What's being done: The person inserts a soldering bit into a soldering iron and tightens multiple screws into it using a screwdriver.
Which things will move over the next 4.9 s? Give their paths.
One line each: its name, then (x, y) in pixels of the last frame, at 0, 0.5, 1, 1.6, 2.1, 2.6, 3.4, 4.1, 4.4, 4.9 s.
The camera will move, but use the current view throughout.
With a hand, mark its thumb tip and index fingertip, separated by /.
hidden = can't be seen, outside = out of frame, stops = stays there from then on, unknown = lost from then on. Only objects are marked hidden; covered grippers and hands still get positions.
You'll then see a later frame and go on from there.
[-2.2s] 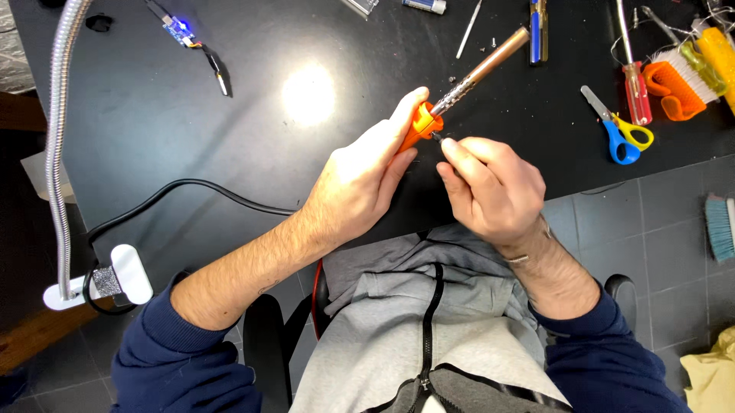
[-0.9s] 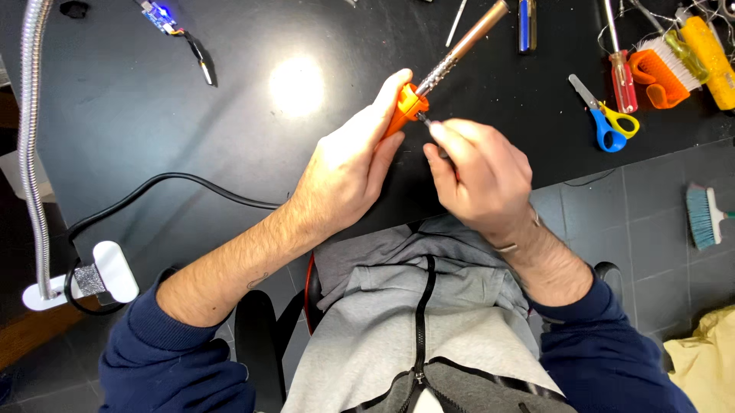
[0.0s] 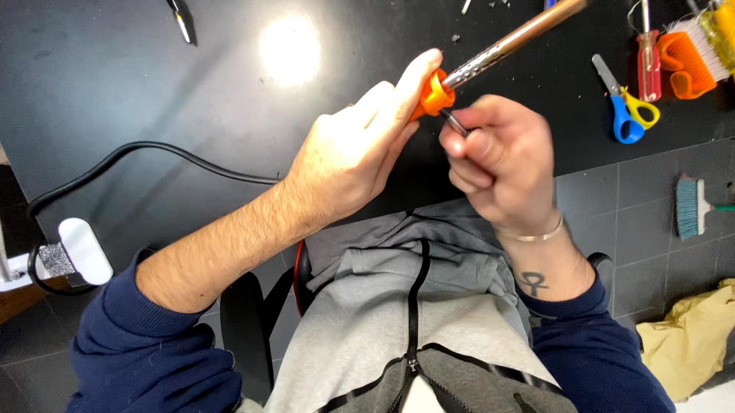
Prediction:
orange-handled soldering iron: (436, 92) (428, 81) (433, 80) (427, 84) (425, 78) (402, 50) (407, 47) (408, 60) stops
stubby red and black screwdriver: (464, 133) (461, 146) (459, 141) (471, 144) (471, 134) (494, 115) (536, 1) outside (548, 36) (500, 101)
small silver screw: outside outside outside outside outside outside hidden hidden hidden (444, 97)
small dark metal screw: (443, 111) (435, 99) (437, 99) (436, 100) (432, 96) hidden hidden hidden hidden hidden
left hand: (408, 122)/(424, 62) (401, 116)/(412, 52) (407, 118)/(426, 49) (402, 118)/(421, 55) (400, 115)/(416, 50) (392, 94)/(391, 17) (398, 77)/(423, 75) (401, 84)/(424, 98) (401, 82)/(423, 97) (397, 87)/(427, 89)
right hand: (466, 135)/(465, 117) (439, 136)/(445, 115) (442, 131)/(451, 107) (443, 139)/(447, 107) (443, 137)/(445, 100) (473, 116)/(468, 80) outside outside (513, 21)/(510, 31) (446, 101)/(451, 94)

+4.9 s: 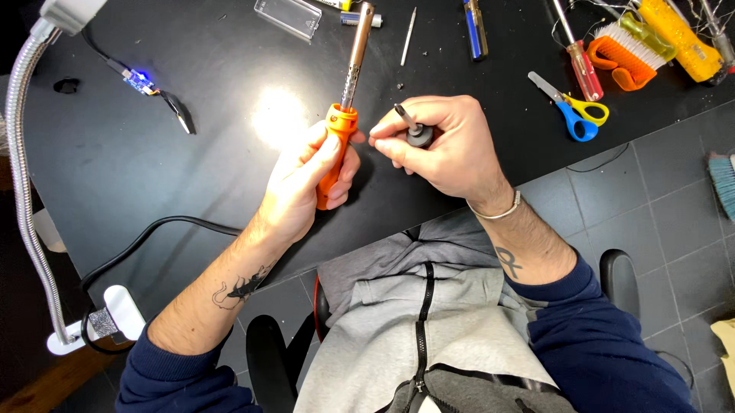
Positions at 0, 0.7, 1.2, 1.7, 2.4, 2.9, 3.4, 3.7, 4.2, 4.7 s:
orange-handled soldering iron: (341, 119) (350, 124) (351, 125) (356, 126) (322, 105) (257, 79) (268, 83) (298, 93) (321, 105) (330, 109)
stubby red and black screwdriver: (418, 134) (418, 133) (415, 135) (422, 142) (433, 125) (364, 135) (354, 132) (372, 115) (386, 106) (384, 104)
small silver screw: (371, 140) (370, 140) hidden hidden hidden (331, 135) (334, 128) (336, 122) (340, 113) (342, 114)
left hand: (333, 139)/(363, 135) (343, 142)/(369, 139) (344, 144)/(369, 141) (348, 144)/(371, 143) (323, 117)/(346, 125) (264, 97)/(286, 105) (273, 97)/(296, 108) (299, 106)/(321, 120) (321, 120)/(339, 133) (329, 125)/(342, 140)
right hand: (376, 142)/(375, 136) (369, 142)/(377, 134) (369, 155)/(377, 143) (377, 149)/(379, 140) (397, 125)/(397, 125) (342, 141)/(342, 129) (335, 138)/(341, 138) (341, 124)/(346, 131) (344, 117)/(347, 112) (339, 115)/(347, 115)

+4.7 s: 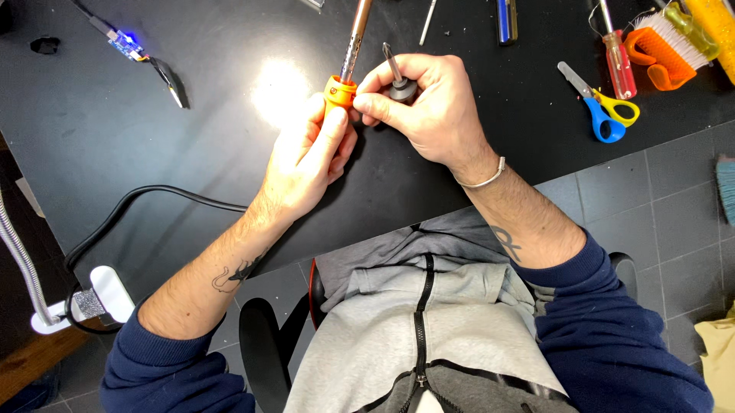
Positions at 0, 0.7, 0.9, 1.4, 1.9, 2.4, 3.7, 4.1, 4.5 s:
orange-handled soldering iron: (341, 92) (353, 99) (352, 99) (327, 80) (331, 92) (333, 92) stops
stubby red and black screwdriver: (402, 89) (404, 85) (400, 83) (413, 106) (377, 114) (376, 115) (379, 121) (381, 121) (388, 120)
left hand: (340, 110)/(352, 128) (353, 119)/(362, 133) (353, 119)/(369, 135) (330, 106)/(342, 66) (338, 108)/(348, 87) (338, 107)/(351, 90) (340, 114)/(352, 95) (340, 114)/(353, 96) (341, 114)/(354, 90)
right hand: (351, 99)/(360, 100) (357, 108)/(373, 92) (357, 113)/(373, 97) (408, 117)/(393, 72) (383, 121)/(381, 116) (381, 121)/(376, 113) (380, 126)/(380, 110) (380, 126)/(383, 109) (384, 122)/(378, 115)

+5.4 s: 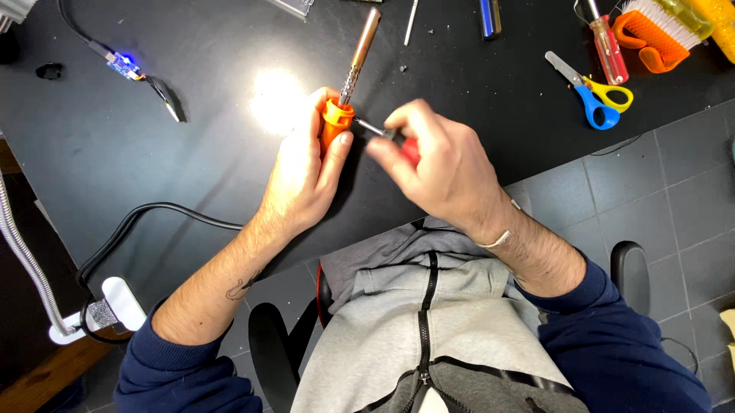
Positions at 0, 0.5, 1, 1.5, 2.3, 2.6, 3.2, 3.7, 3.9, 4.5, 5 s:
orange-handled soldering iron: (338, 114) (340, 116) (341, 115) (342, 118) (340, 115) (342, 117) (341, 119) (341, 117) (341, 119) (343, 138) (339, 139)
stubby red and black screwdriver: (393, 138) (396, 141) (396, 145) (397, 146) (389, 141) (394, 140) (394, 140) (391, 139) (390, 138) (396, 161) (394, 169)
left hand: (343, 135)/(342, 107) (348, 137)/(343, 97) (350, 138)/(346, 92) (352, 139)/(348, 96) (350, 134)/(343, 93) (350, 135)/(346, 95) (348, 140)/(343, 102) (342, 140)/(343, 101) (349, 139)/(346, 99) (354, 151)/(347, 120) (353, 150)/(344, 139)
right hand: (379, 139)/(396, 136) (369, 151)/(397, 134) (369, 161)/(399, 133) (375, 162)/(406, 131) (374, 143)/(387, 140) (377, 146)/(402, 130) (375, 149)/(397, 136) (370, 146)/(396, 134) (375, 137)/(388, 128) (378, 157)/(364, 143) (371, 166)/(355, 138)

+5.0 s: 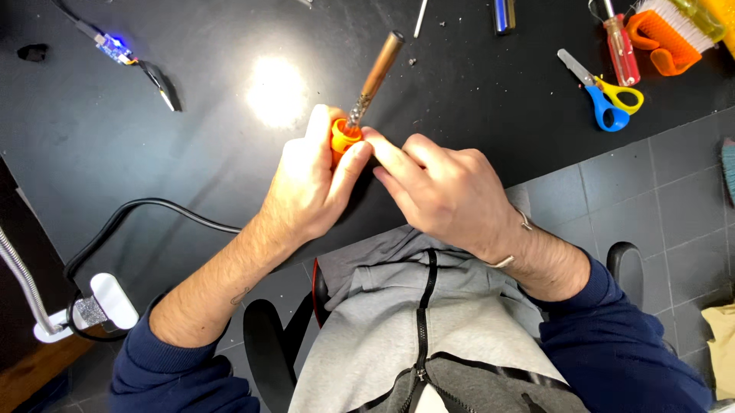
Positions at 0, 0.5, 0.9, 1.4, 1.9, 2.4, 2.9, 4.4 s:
orange-handled soldering iron: (347, 134) (350, 134) (330, 113) (326, 116) (331, 119) (335, 129) (339, 140) (341, 135)
stubby red and black screwdriver: (405, 167) (401, 174) (425, 135) (437, 113) stops
thin silver soldering bit: (420, 17) (420, 17) (420, 17) (420, 17) (420, 8) outside outside (430, 1)
left hand: (362, 147)/(352, 134) (365, 148)/(352, 135) (347, 124)/(342, 115) (353, 127)/(348, 116) (349, 136)/(349, 129) (350, 144)/(351, 140) (359, 151)/(358, 146) (367, 148)/(373, 134)
right hand: (381, 164)/(365, 134) (381, 169)/(364, 136) (410, 157)/(412, 117) (423, 102)/(441, 68) outside outside outside (420, 14)/outside

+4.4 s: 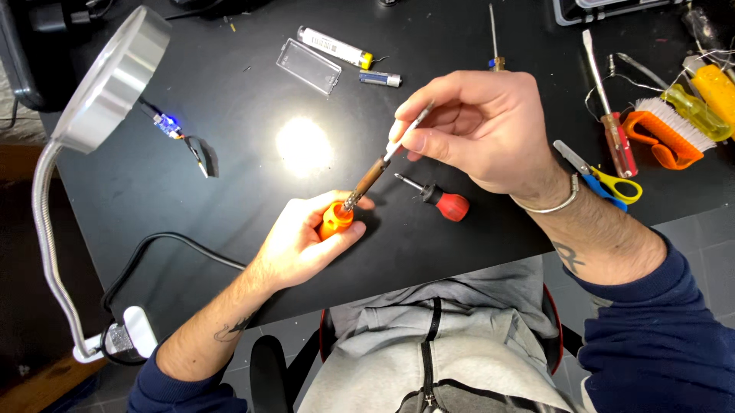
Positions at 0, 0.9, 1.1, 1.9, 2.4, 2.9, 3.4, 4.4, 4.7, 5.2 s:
thin silver soldering bit: (409, 131) (383, 143) (382, 144) (383, 145) (383, 147) (383, 152) (383, 151) (376, 119) (371, 114) (392, 132)
left hand: (361, 228)/(369, 214) (361, 229)/(371, 206) (361, 228)/(371, 207) (360, 229)/(370, 206) (361, 229)/(371, 206) (361, 229)/(371, 208) (360, 227)/(370, 207) (337, 203)/(358, 203) (353, 219)/(342, 200) (357, 237)/(348, 185)
right hand: (400, 141)/(401, 118) (389, 127)/(379, 131) (386, 127)/(380, 133) (384, 131)/(385, 136) (386, 134)/(391, 138) (386, 140)/(396, 142) (385, 133)/(395, 139) (443, 115)/(442, 116) (446, 110)/(450, 117) (402, 133)/(411, 139)

